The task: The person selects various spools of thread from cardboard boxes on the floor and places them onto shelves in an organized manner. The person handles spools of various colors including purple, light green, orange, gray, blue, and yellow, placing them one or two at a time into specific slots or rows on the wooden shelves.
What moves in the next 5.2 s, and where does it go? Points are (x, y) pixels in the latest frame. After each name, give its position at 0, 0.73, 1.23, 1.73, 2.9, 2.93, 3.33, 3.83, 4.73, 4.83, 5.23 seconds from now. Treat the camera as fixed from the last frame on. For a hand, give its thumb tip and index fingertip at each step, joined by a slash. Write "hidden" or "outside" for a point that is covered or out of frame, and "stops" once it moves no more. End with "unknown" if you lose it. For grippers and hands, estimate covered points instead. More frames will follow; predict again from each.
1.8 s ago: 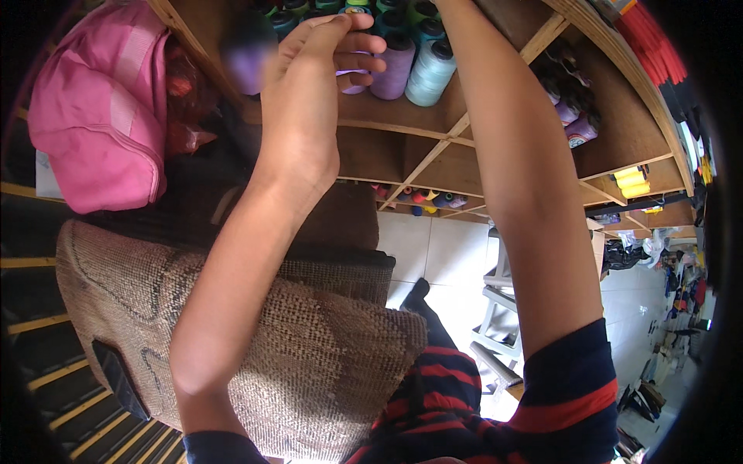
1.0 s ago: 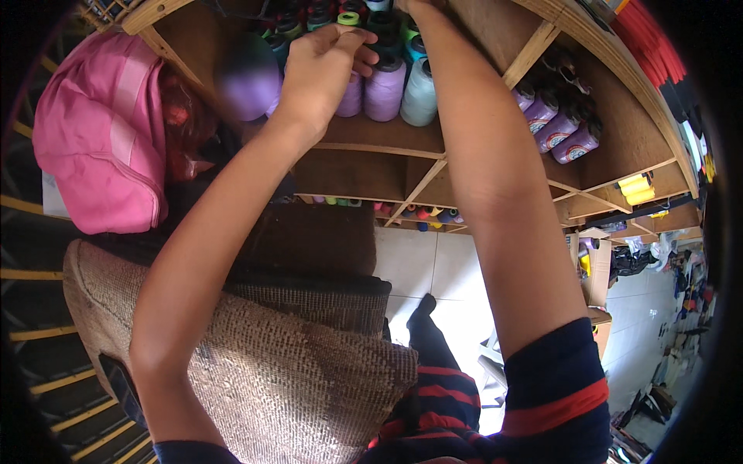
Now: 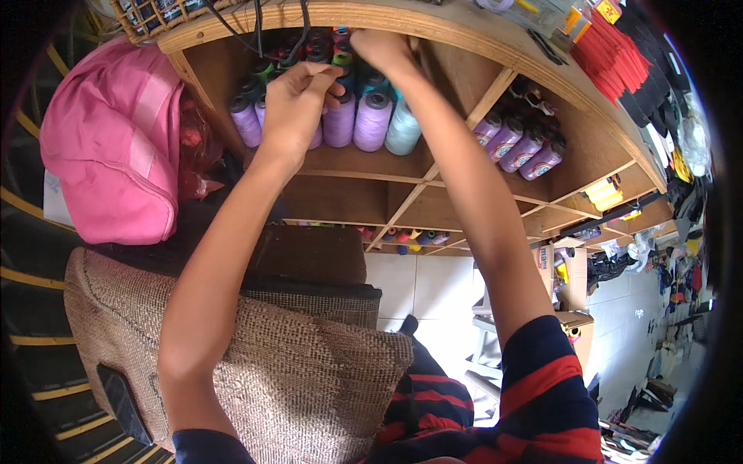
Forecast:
golden orange thread spool: hidden hidden hidden hidden (559, 335) (561, 336) (569, 354) (595, 375) (521, 399) (507, 403) (470, 398)
tan thread spool: hidden hidden hidden hidden (554, 363) (555, 365) (562, 392) (571, 406) (544, 389) (537, 383) (500, 376)
left hand: (331, 72)/(339, 74) (478, 187)/(473, 194) (583, 380)/(579, 380) (563, 376)/(558, 378) (557, 340)/(563, 329) (560, 340)/(566, 329) (577, 338)/(571, 345) (592, 380)/(592, 376) (533, 395)/(528, 387) (519, 399)/(515, 390) (485, 389)/(476, 376)
right hand: (347, 32)/(353, 19) (536, 331)/(540, 320) (526, 445)/(529, 440) (521, 453)/(521, 450) (549, 364)/(560, 359) (550, 365)/(560, 361) (569, 400)/(564, 398) (581, 407)/(575, 397) (558, 376)/(544, 371) (552, 369)/(535, 364) (513, 357)/(490, 349)

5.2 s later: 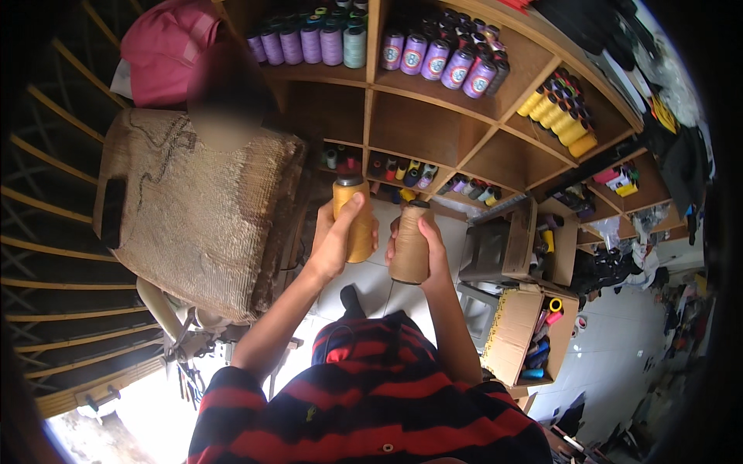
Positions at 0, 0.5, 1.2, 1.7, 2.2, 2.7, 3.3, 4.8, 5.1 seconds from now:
golden orange thread spool: (353, 218) (298, 90) hidden hidden hidden hidden hidden hidden hidden
tan thread spool: (411, 242) (392, 173) (382, 175) (375, 180) (366, 137) (364, 130) (337, 16) hidden hidden
left hand: (355, 189)/(369, 208) (293, 61)/(302, 73) outside outside outside (359, 1)/outside (354, 17)/(361, 11) (351, 17)/(365, 13) (350, 18)/(358, 14)
right hand: (422, 217)/(402, 209) (407, 138)/(374, 139) (393, 141)/(369, 145) (384, 144)/(368, 150) (378, 100)/(363, 106) (378, 92)/(360, 99) (323, 21)/outside outside outside

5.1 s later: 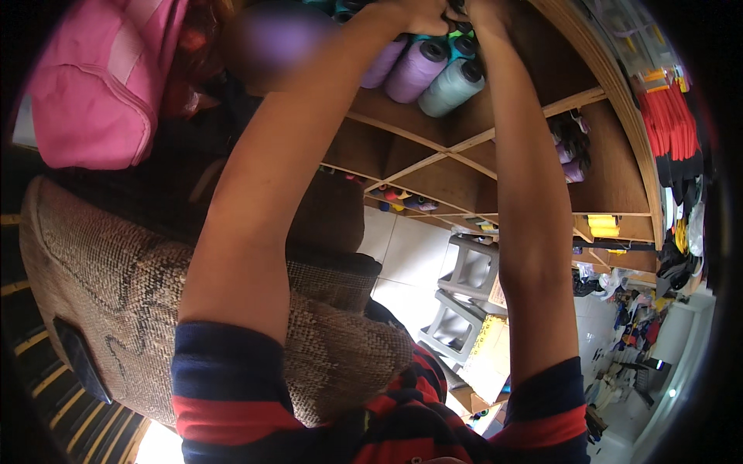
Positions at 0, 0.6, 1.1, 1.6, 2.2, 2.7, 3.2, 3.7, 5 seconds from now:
left hand: (441, 24)/(444, 17) (437, 25)/(441, 16) (450, 30)/(458, 26) (440, 13)/(450, 5) outside (455, 33)/(452, 16) (460, 26)/(453, 14) (462, 41)/(442, 3) (447, 28)/(456, 19)
right hand: outside (448, 5)/outside (460, 2)/outside (466, 10)/outside (424, 212)/(432, 188) (411, 241)/(412, 225) (401, 235)/(401, 221) (452, 98)/(481, 74) (383, 137)/(399, 117)

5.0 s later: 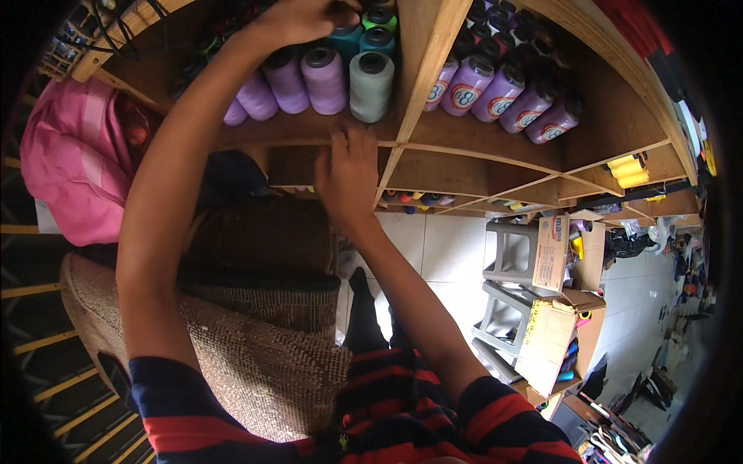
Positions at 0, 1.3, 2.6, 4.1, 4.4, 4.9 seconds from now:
left hand: (347, 20)/(354, 6) (306, 28)/(300, 7) (236, 112)/(232, 39) (585, 334)/(575, 343) (577, 349)/(577, 348) (546, 349)/(557, 338)
right hand: (328, 152)/(335, 128) (268, 147)/(262, 118) (295, 167)/(286, 152) (543, 416)/(546, 408) (566, 410)/(564, 399) (557, 398)/(556, 392)

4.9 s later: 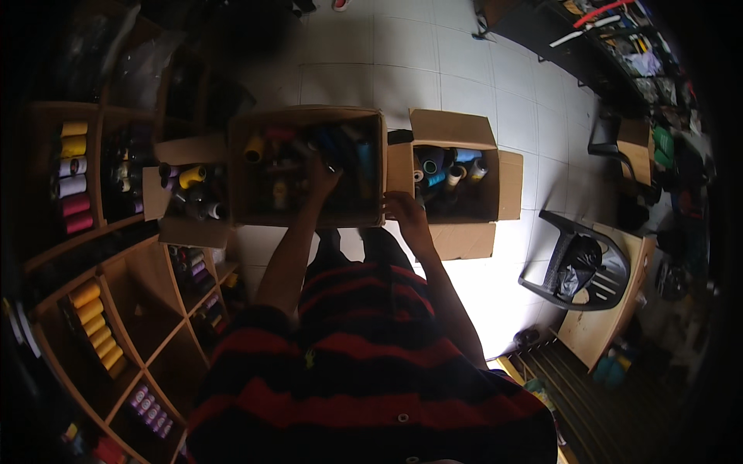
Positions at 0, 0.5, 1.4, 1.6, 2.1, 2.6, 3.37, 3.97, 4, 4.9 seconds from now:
pink thread spool: (279, 135) (279, 135) (279, 135) (279, 135) (277, 139) (277, 146) (262, 179) (213, 339) (212, 349) (193, 433)
turquoise thread spool: (363, 157) (360, 164) (355, 176) (333, 166) (290, 142) (287, 143) (303, 167) (219, 305) (215, 316) (200, 437)
maroon wrapped thread spool: (284, 167) (284, 167) (284, 167) (284, 167) (284, 167) (303, 182) hidden hidden hidden hidden
left hand: (339, 170)/(323, 152) (323, 196)/(305, 185) (276, 147)/(274, 148) (268, 158)/(269, 158) (290, 182)/(280, 172) (317, 213)/(312, 209) (275, 193)/(248, 174) (202, 350)/(214, 324) (201, 361)/(214, 333) (192, 437)/(186, 429)
right hand: (391, 204)/(387, 195) (360, 177)/(351, 171) (347, 161)/(350, 151) (310, 162)/(314, 140) (292, 143)/(280, 127) (290, 143)/(273, 130) (283, 168)/(277, 155) (179, 279)/(183, 283) (178, 290)/(182, 295) (181, 429)/(180, 421)

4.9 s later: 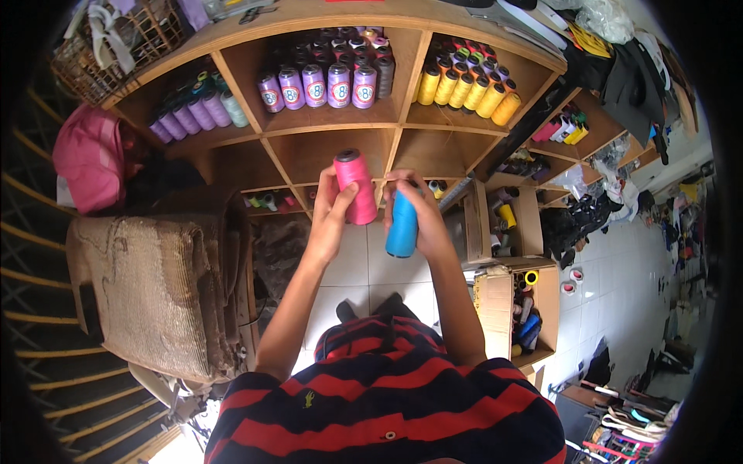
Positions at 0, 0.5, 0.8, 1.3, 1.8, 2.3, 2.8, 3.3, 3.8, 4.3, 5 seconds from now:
pink thread spool: (355, 187) (379, 133) (384, 99) (388, 87) (389, 92) stops
turquoise thread spool: (403, 223) (410, 164) (424, 167) (428, 184) (421, 190) (420, 206) (432, 281) (489, 329) (522, 327) (512, 319) (511, 293)
left hand: (352, 182)/(352, 170) (388, 139)/(374, 122) (391, 109)/(375, 86) (384, 105)/(388, 75) (384, 104)/(389, 69) (418, 199)/(417, 185) (437, 268)/(438, 271) (498, 307)/(494, 318) (529, 304)/(521, 323) (516, 298)/(508, 311) (505, 299)/(508, 285)
right hand: (401, 183)/(391, 178) (386, 149)/(395, 133) (408, 146)/(415, 137) (415, 162)/(419, 157) (408, 169)/(412, 164) (434, 193)/(429, 185) (447, 267)/(447, 258) (502, 319)/(500, 310) (517, 334)/(521, 335) (502, 333)/(515, 335) (505, 343)/(512, 347)

